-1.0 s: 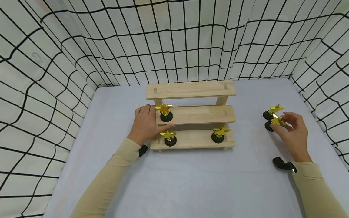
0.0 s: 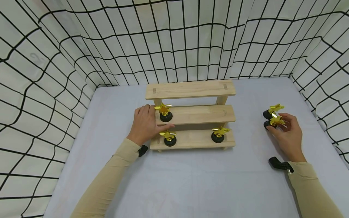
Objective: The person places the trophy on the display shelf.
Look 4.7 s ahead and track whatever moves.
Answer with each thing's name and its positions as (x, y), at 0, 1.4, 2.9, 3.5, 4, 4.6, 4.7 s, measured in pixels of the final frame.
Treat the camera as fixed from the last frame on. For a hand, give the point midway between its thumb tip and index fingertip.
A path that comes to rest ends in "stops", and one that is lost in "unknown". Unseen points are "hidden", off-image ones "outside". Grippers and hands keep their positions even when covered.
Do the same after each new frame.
gold star trophy with black base: (273, 123) (272, 123) (274, 122) (274, 122) (276, 119) (278, 114) (277, 113)
right hand: (265, 120) (263, 121) (267, 121) (267, 119) (270, 118) (270, 113) (270, 113)

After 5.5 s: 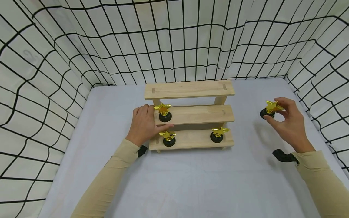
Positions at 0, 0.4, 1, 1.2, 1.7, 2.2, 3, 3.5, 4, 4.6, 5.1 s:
gold star trophy with black base: (271, 110) (264, 107) (251, 105) (248, 104) (233, 106) (224, 109) (221, 108) (220, 108) stops
right hand: (262, 109) (256, 107) (243, 105) (240, 105) (225, 106) (216, 109) (215, 109) (215, 106) (215, 107) (216, 108) (239, 103)

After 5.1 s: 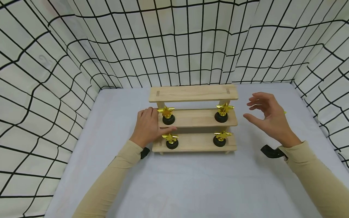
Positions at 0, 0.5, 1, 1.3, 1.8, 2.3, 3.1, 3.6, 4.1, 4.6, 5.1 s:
right hand: (242, 107) (267, 103) (274, 107) (274, 108) (268, 112) (266, 114) (264, 116) (263, 116) (263, 116) (265, 116) (268, 115)

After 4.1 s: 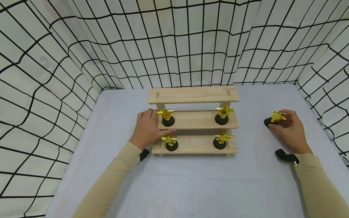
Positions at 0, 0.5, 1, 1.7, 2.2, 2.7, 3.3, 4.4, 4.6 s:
gold star trophy with black base: (274, 119) (276, 119) (278, 119) (281, 116) (281, 112) (275, 106) (262, 96) (232, 80) (226, 81)
right hand: (265, 118) (267, 118) (271, 117) (274, 115) (273, 111) (268, 106) (257, 95) (228, 81) (222, 80)

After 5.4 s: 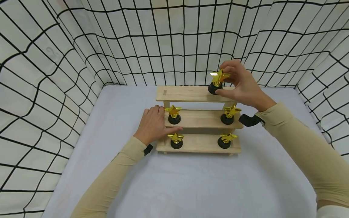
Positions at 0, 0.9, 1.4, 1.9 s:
gold star trophy with black base: (218, 82) (205, 87) stops
right hand: (211, 80) (198, 85) stops

